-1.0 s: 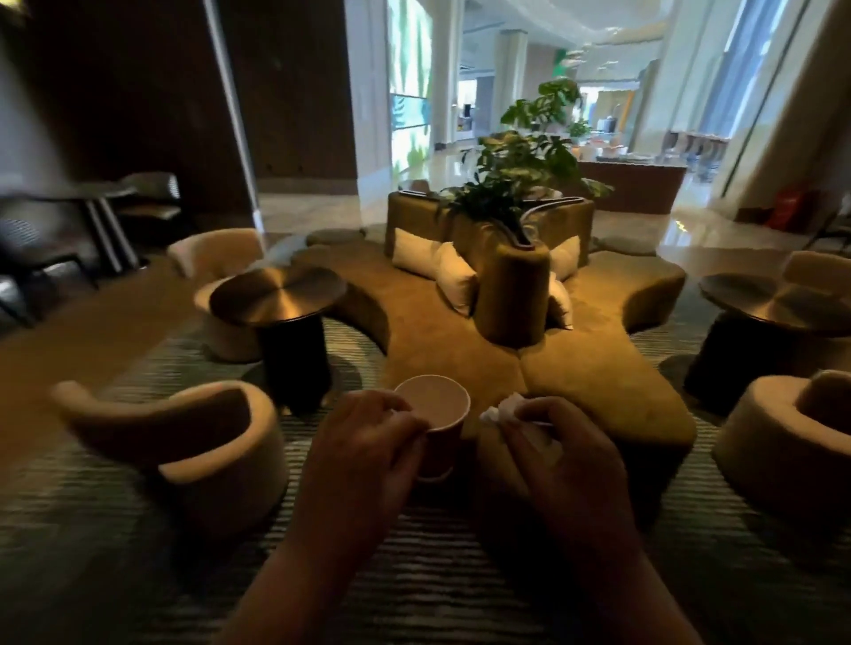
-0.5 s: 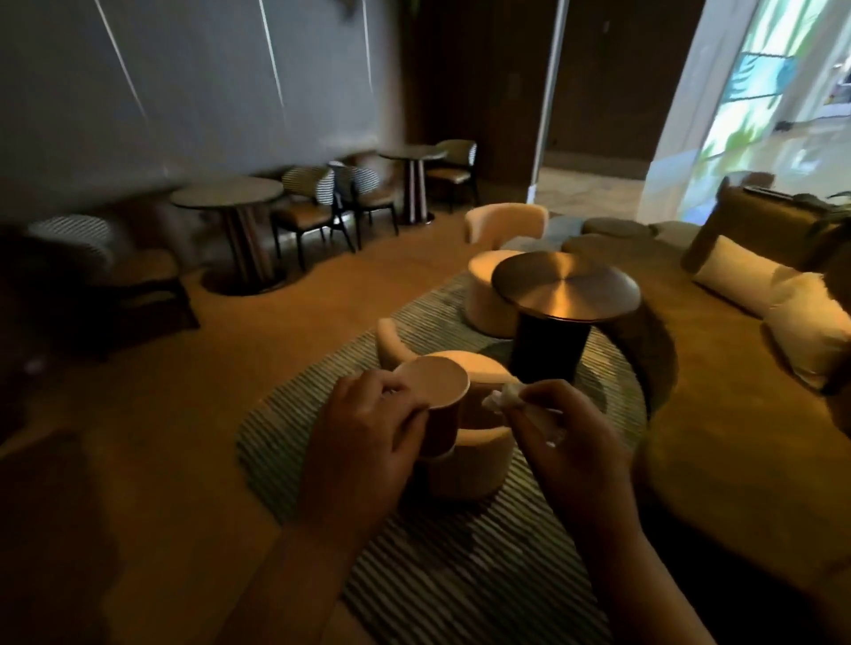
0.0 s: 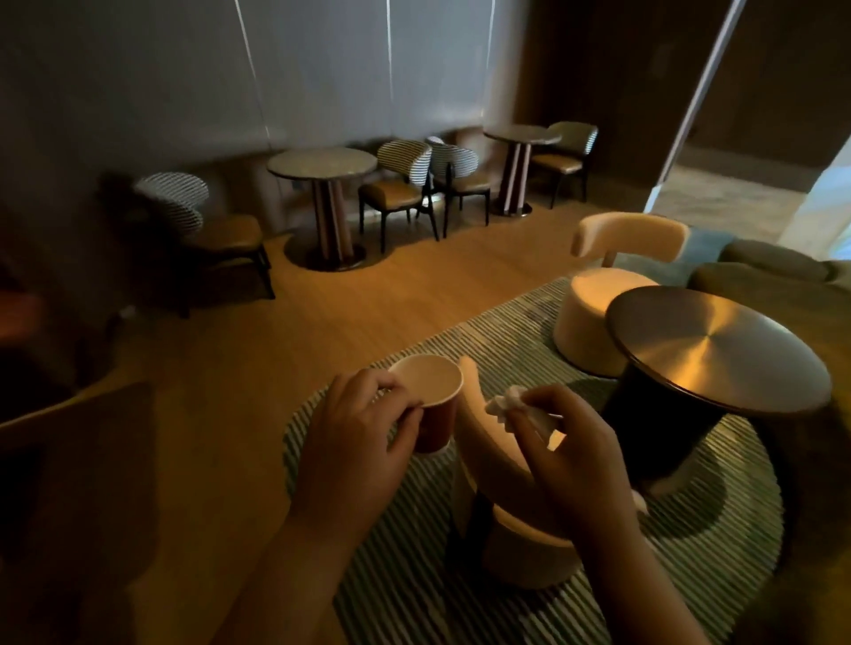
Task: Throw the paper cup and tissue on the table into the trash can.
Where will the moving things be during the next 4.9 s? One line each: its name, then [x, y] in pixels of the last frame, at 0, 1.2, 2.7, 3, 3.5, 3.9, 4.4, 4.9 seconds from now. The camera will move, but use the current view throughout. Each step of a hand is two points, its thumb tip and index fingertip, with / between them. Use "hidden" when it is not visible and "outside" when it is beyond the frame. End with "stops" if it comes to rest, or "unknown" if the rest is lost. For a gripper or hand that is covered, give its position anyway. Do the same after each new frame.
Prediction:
red paper cup: [429, 399] [350, 161] [559, 114] [597, 115] [655, 109] [679, 109] [727, 108] [786, 110]
crumpled white tissue: [515, 408] [380, 162] [574, 126] [606, 120] [666, 116] [691, 115] [736, 113] [798, 115]
left hand: [418, 415]/[417, 401] [345, 163]/[347, 161] [555, 115]/[556, 114] [592, 117]/[595, 115] [650, 110]/[653, 109] [675, 109]/[677, 109] [724, 109]/[726, 108] [782, 110]/[784, 110]
right hand: [506, 412]/[510, 404] [374, 164]/[377, 155] [571, 127]/[576, 122] [603, 120]/[608, 117] [664, 117]/[669, 113] [689, 116]/[693, 112] [734, 113]/[737, 112] [798, 115]/[799, 114]

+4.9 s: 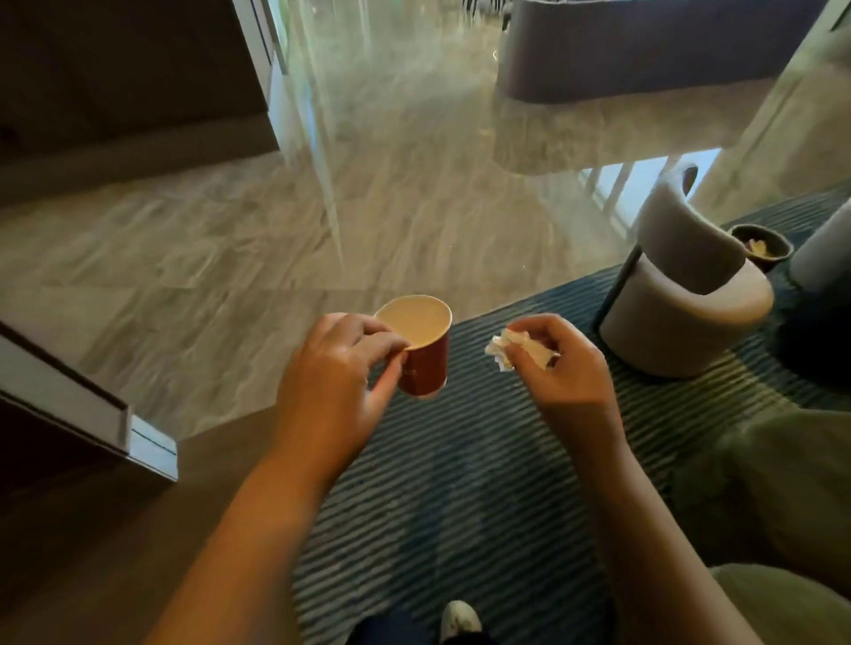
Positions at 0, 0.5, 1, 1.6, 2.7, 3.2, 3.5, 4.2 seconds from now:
red paper cup: [418, 343] [417, 146] [493, 82] [567, 36] [769, 36] [822, 82] [812, 125] [784, 196]
crumpled white tissue: [517, 350] [477, 160] [534, 101] [602, 52] [792, 51] [835, 90] [830, 135] [791, 207]
left hand: [398, 359]/[399, 343] [405, 152]/[407, 147] [483, 87]/[485, 82] [561, 38]/[562, 38] [764, 36]/[766, 37] [822, 80]/[824, 83] [811, 122]/[814, 125] [781, 194]/[782, 197]
right hand: [505, 344]/[505, 334] [472, 155]/[473, 152] [531, 97]/[533, 95] [599, 49]/[602, 48] [791, 51]/[800, 47] [836, 88]/[844, 89] [829, 136]/[837, 134] [790, 206]/[795, 207]

